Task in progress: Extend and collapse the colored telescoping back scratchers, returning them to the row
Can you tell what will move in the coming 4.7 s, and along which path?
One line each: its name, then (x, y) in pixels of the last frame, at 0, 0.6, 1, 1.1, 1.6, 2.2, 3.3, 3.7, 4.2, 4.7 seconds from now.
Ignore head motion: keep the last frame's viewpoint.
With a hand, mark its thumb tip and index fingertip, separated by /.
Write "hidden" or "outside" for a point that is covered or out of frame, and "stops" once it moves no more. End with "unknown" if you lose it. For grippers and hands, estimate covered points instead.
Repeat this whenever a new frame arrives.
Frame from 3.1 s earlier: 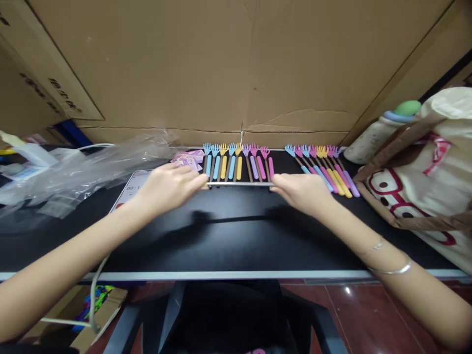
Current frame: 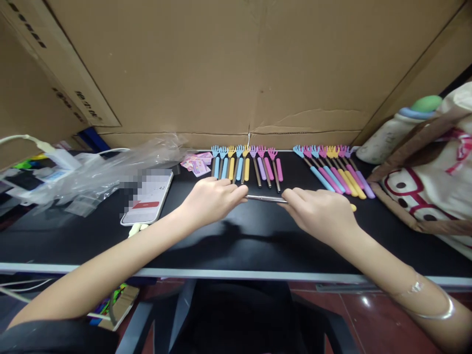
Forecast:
yellow telescoping back scratcher: (280, 200) (258, 173) (264, 172) (265, 169) (253, 174) (271, 198) (261, 180) (265, 181) (266, 181) (276, 203)
left hand: (241, 192)/(231, 197) (145, 164)/(138, 170) (137, 166)/(133, 168) (138, 166)/(133, 169) (138, 169)/(131, 172) (235, 195)/(226, 196) (148, 175)/(145, 180) (159, 179)/(155, 183) (159, 177)/(155, 180) (250, 202)/(238, 205)
right hand: (283, 197)/(293, 203) (349, 175)/(359, 178) (369, 178)/(374, 177) (369, 176)/(371, 174) (344, 185)/(345, 182) (275, 198)/(283, 201) (361, 185)/(366, 189) (362, 187)/(366, 190) (360, 188)/(363, 191) (273, 202)/(281, 205)

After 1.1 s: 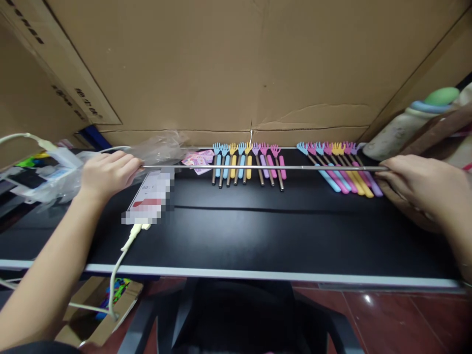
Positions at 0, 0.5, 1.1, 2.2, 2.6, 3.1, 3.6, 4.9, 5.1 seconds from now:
yellow telescoping back scratcher: (268, 167) (256, 172) (275, 197) (264, 179) (268, 179) (269, 179) (280, 202) (266, 174) (269, 170)
left hand: (139, 164)/(135, 167) (139, 167)/(133, 170) (238, 193)/(228, 194) (150, 174)/(147, 178) (161, 177)/(156, 181) (161, 176)/(157, 178) (253, 201)/(241, 204) (146, 164)/(141, 170) (144, 163)/(141, 171)
right hand: (379, 174)/(380, 172) (351, 183)/(352, 180) (279, 197)/(287, 200) (370, 183)/(375, 187) (370, 185)/(374, 188) (368, 187)/(371, 190) (276, 201)/(285, 204) (378, 186)/(376, 183) (382, 183)/(386, 183)

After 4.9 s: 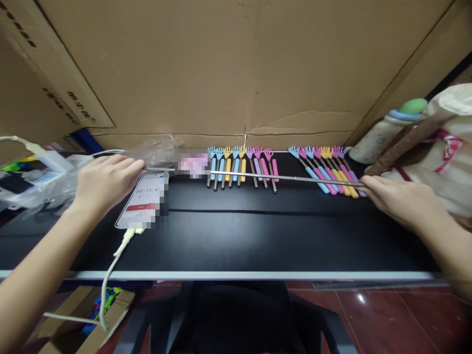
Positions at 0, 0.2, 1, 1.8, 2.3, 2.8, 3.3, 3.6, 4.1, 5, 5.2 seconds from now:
yellow telescoping back scratcher: (260, 176) (262, 173) (267, 186) (263, 180) (266, 202) (265, 180) (266, 167) (265, 174) (262, 193) (267, 163) (271, 158)
left hand: (141, 167)/(135, 173) (139, 166)/(136, 173) (210, 184)/(198, 187) (159, 175)/(157, 182) (226, 202)/(220, 205) (179, 176)/(171, 179) (153, 164)/(147, 166) (165, 171)/(160, 174) (215, 193)/(212, 197) (159, 161)/(157, 163) (144, 154)/(145, 156)
right hand: (363, 186)/(361, 184) (366, 184)/(370, 183) (293, 187)/(305, 191) (344, 185)/(344, 188) (273, 202)/(281, 206) (329, 182)/(339, 188) (367, 179)/(368, 178) (354, 182)/(355, 184) (274, 193)/(282, 195) (363, 168)/(367, 170) (377, 163)/(384, 163)

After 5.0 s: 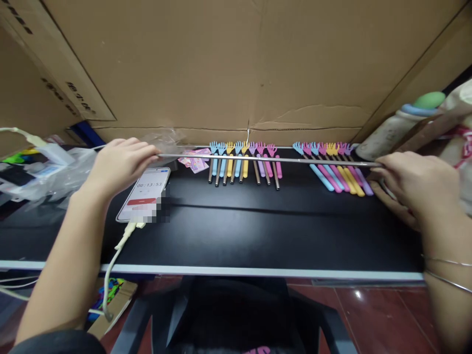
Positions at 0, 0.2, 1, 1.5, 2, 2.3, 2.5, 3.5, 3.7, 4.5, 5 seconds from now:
yellow telescoping back scratcher: (271, 159) (275, 154) (267, 169) (273, 179) (274, 196) (267, 176) (266, 173) (258, 187) (256, 191) (258, 178) (260, 187)
left hand: (160, 155)/(158, 157) (145, 147)/(146, 150) (156, 165)/(154, 164) (198, 179)/(199, 180) (252, 194)/(247, 195) (197, 174)/(192, 175) (160, 168)/(156, 171) (132, 179)/(128, 177) (122, 187)/(120, 178) (130, 162)/(120, 157) (210, 182)/(203, 177)
right hand: (371, 166)/(376, 168) (386, 161)/(394, 160) (359, 178)/(363, 179) (327, 183)/(326, 182) (261, 197)/(266, 198) (315, 181)/(328, 186) (350, 178)/(361, 186) (384, 205)/(378, 195) (398, 204)/(403, 187) (406, 176)/(409, 177) (313, 184)/(305, 180)

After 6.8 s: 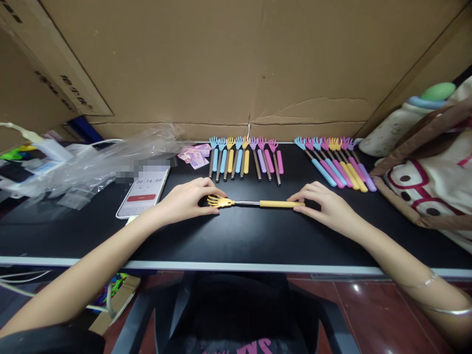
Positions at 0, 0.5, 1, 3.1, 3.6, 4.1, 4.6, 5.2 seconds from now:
left hand: (221, 211)/(225, 198) (220, 209)/(223, 199) (219, 209)/(223, 199) (312, 350)/outside outside/(286, 338) (243, 353)/(266, 334) (215, 213)/(221, 198) (216, 211)/(219, 199)
right hand: (292, 208)/(288, 203) (293, 207)/(292, 203) (295, 207)/(292, 204) (223, 343)/(213, 321) unknown

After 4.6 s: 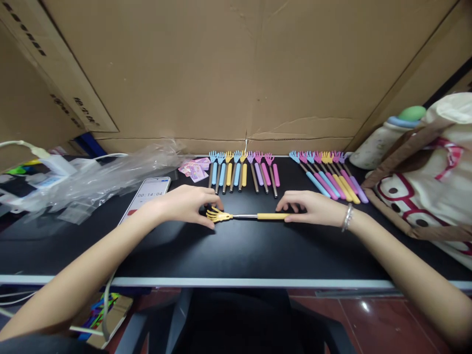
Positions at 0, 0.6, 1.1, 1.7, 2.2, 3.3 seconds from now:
yellow telescoping back scratcher: (253, 216) (252, 216) (252, 215) (256, 216) (257, 216) (283, 183)
left hand: (214, 226)/(219, 211) (215, 224)/(217, 211) (214, 223)/(217, 209) (218, 224)/(220, 209) (218, 224)/(222, 209) (215, 215)/(221, 207)
right hand: (283, 219)/(280, 212) (284, 221)/(286, 216) (284, 219)/(284, 215) (273, 220)/(270, 216) (275, 220)/(271, 216) (293, 193)/(295, 191)

